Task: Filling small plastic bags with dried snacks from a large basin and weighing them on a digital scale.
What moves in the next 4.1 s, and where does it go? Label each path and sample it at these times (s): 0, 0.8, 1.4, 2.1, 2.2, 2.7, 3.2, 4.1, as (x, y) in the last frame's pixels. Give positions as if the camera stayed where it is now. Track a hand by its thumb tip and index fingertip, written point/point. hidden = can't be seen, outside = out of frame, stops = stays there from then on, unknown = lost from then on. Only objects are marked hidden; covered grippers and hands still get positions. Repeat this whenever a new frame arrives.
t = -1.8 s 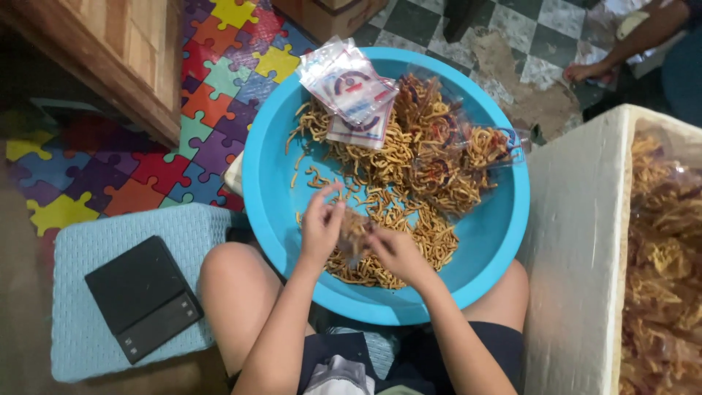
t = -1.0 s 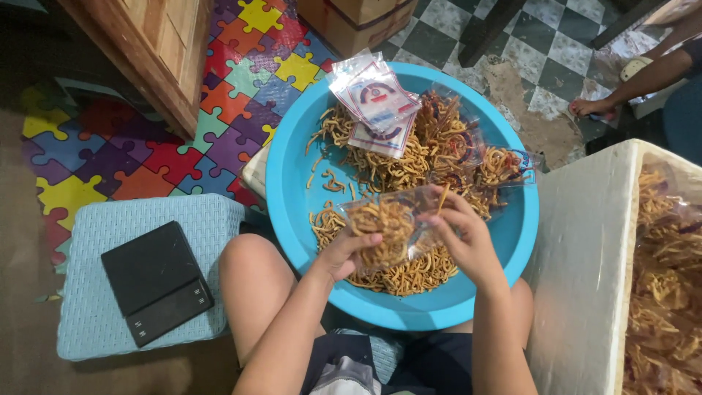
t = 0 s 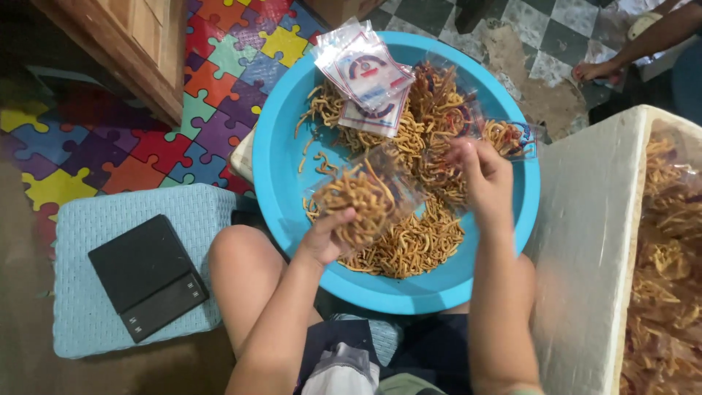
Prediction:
clear plastic bag of snack sticks: (362, 202) (364, 198) (373, 209) (381, 196) (426, 177) (490, 134) (498, 136) (498, 136)
left hand: (356, 210)/(362, 185) (355, 206)/(359, 191) (364, 214)/(369, 200) (356, 184)/(355, 173) (348, 181)/(342, 174) (348, 171)/(339, 165) (346, 173)/(339, 166) (345, 174)/(347, 166)
right hand: (464, 145)/(447, 156) (395, 226)/(395, 224) (428, 207)/(419, 206) (415, 188)/(418, 207) (451, 177)/(450, 188) (524, 131)/(530, 126) (370, 121)/(367, 94) (369, 91)/(387, 99)

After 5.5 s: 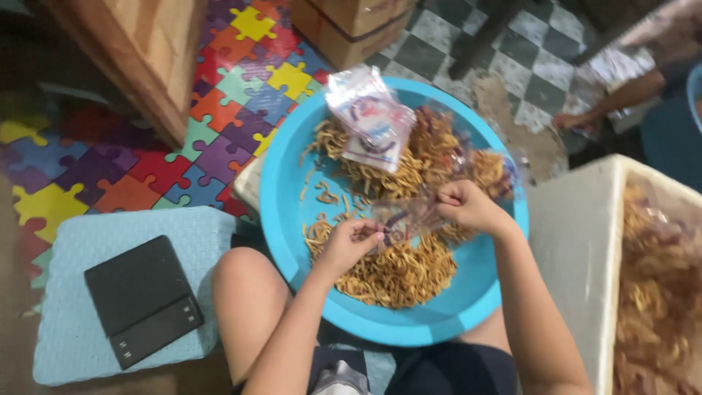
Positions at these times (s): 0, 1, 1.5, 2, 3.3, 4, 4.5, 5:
small clear printed plastic bag: (406, 219) (392, 258) (333, 196) (356, 232) (366, 227) (379, 248) (379, 252) (380, 244)
handful of dried snack sticks: hidden hidden hidden hidden (425, 240) (406, 226) (383, 250) hidden
left hand: (383, 237)/(382, 227) (364, 250)/(383, 239) (327, 219)/(333, 175) (341, 240)/(345, 212) (356, 245)/(363, 215) (379, 266)/(377, 241) (381, 266)/(380, 242) (371, 257)/(383, 227)
right hand: (437, 214)/(461, 208) (403, 258)/(411, 264) (368, 282)/(388, 261) (351, 295)/(369, 267) (422, 237)/(425, 222) (392, 229)/(405, 217) (383, 259)/(383, 231) (409, 240)/(412, 225)

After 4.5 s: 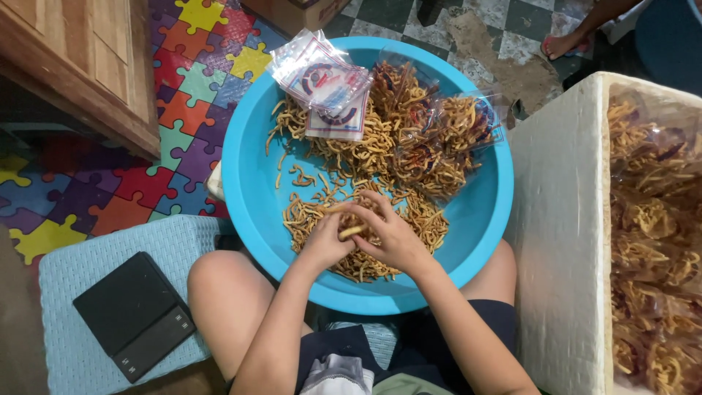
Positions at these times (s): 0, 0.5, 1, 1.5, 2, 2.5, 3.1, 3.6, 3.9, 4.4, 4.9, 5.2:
small clear printed plastic bag: (353, 228) (354, 220) (296, 187) (293, 189) (311, 198) (326, 206) (350, 222) (350, 225) (353, 225) (355, 230) (358, 235) (361, 237)
handful of dried snack sticks: hidden hidden hidden hidden hidden (387, 237) (361, 213) (353, 220) hidden hidden hidden hidden
left hand: (356, 243)/(354, 218) (347, 235)/(354, 202) (293, 203)/(276, 171) (293, 205)/(276, 173) (309, 210)/(300, 180) (324, 220)/(319, 183) (345, 239)/(348, 203) (351, 237)/(345, 205) (354, 237)/(354, 201) (353, 225)/(359, 210) (352, 240)/(369, 214) (342, 233)/(359, 212)
right hand: (355, 236)/(347, 208) (383, 210)/(383, 194) (327, 209)/(327, 207) (341, 238)/(352, 214) (345, 275)/(332, 244) (379, 238)/(375, 226) (356, 212)/(352, 196) (351, 213)/(344, 195) (360, 213)/(354, 204) (359, 244)/(359, 212) (363, 228)/(364, 226) (388, 237)/(390, 245)

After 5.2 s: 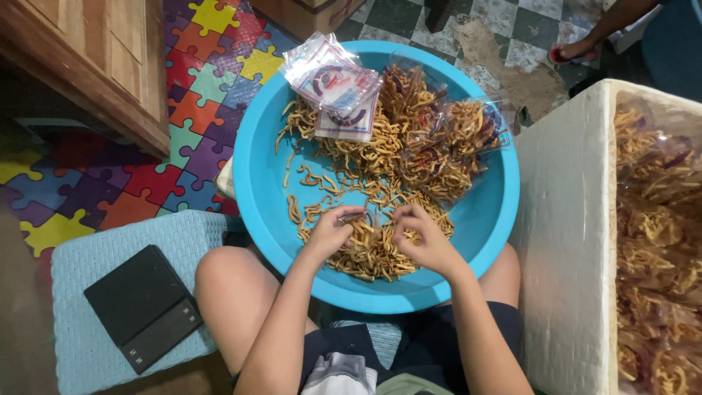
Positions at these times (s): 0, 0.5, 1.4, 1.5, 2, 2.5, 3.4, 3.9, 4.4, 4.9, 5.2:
small clear printed plastic bag: (369, 234) (363, 235) (371, 219) (370, 220) (353, 202) (445, 140) (446, 122) (468, 126) stops
small clear printed plastic bag: hidden hidden hidden hidden hidden hidden hidden hidden hidden (343, 87) (360, 160)
small clear printed plastic bag: hidden hidden hidden hidden hidden hidden hidden hidden hidden (345, 88) (364, 160)
left hand: (349, 230)/(366, 210) (324, 191)/(310, 177) (369, 221)/(369, 208) (369, 223)/(370, 207) (325, 189)/(351, 189) (312, 185)/(319, 186) (318, 175)/(320, 176) (320, 176)/(321, 178) (319, 177)/(319, 178) (324, 177)/(323, 176) (340, 180)/(308, 157)
right hand: (395, 234)/(397, 242) (381, 217)/(386, 233) (381, 214)/(386, 202) (386, 205)/(393, 200) (379, 213)/(380, 214) (471, 114)/(471, 131) (468, 82)/(470, 86) (435, 88)/(445, 82) (350, 112)/(348, 113) (345, 108)/(357, 113) (377, 144)/(388, 159)

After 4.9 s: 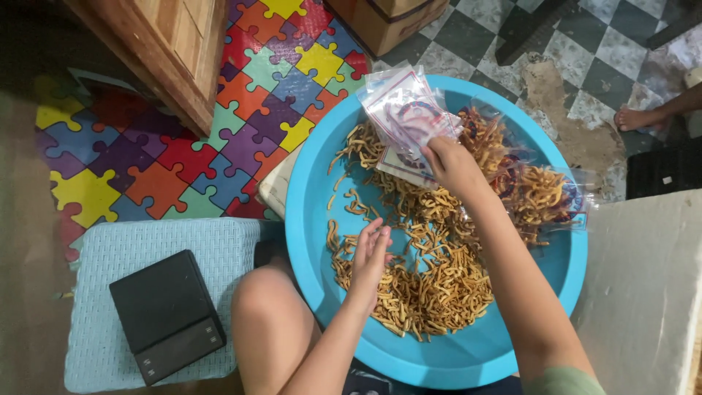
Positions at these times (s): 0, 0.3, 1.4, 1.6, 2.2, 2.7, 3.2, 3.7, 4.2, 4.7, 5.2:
small clear printed plastic bag: (422, 129) (440, 232) (395, 314) (404, 308) (395, 319) (432, 307) (431, 295) (417, 283) (409, 279) (407, 286) (406, 290)
small clear printed plastic bag: (424, 131) (448, 241) (432, 334) (466, 285) (498, 302) stops
left hand: (387, 230)/(380, 221) (405, 238)/(371, 199) (412, 271)/(404, 294) (413, 285)/(418, 293) (412, 273)/(399, 299) (416, 290)/(422, 285) (405, 303)/(423, 280) (399, 294)/(406, 273) (393, 284)/(398, 267) (389, 292)/(394, 274) (387, 289)/(393, 275)
right hand: (419, 152)/(430, 159) (467, 223)/(471, 238) (414, 298)/(409, 303) (464, 288)/(461, 285) (395, 310)/(403, 310) (446, 302)/(443, 309) (417, 320)/(437, 312) (428, 216)/(443, 186) (394, 199)/(430, 157) (406, 241)/(409, 207) (402, 215)/(418, 189)

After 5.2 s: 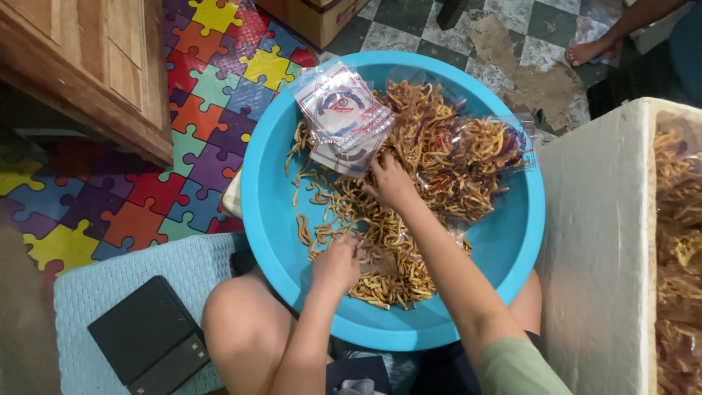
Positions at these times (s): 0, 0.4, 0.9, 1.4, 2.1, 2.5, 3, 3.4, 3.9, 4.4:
small clear printed plastic bag: (375, 259) (324, 202) (332, 208) (338, 210) (339, 212) (341, 214) (347, 214) (353, 215) (355, 230) (383, 252)
handful of dried snack sticks: hidden hidden hidden hidden hidden hidden hidden (362, 280) (425, 238) (405, 224)
left hand: (356, 263)/(361, 248) (311, 232)/(308, 199) (313, 230)/(313, 200) (315, 231)/(317, 202) (318, 233)/(319, 202) (320, 235)/(321, 204) (326, 233)/(327, 201) (329, 236)/(330, 205) (343, 242)/(348, 215) (380, 267)/(385, 236)
right hand: (363, 191)/(373, 163) (360, 248)/(368, 216) (365, 233)/(379, 216) (350, 258)/(367, 248) (347, 288)/(359, 261) (346, 306)/(352, 273) (365, 307)/(360, 277) (369, 296)/(357, 279) (423, 224)/(420, 212) (405, 217)/(408, 200)

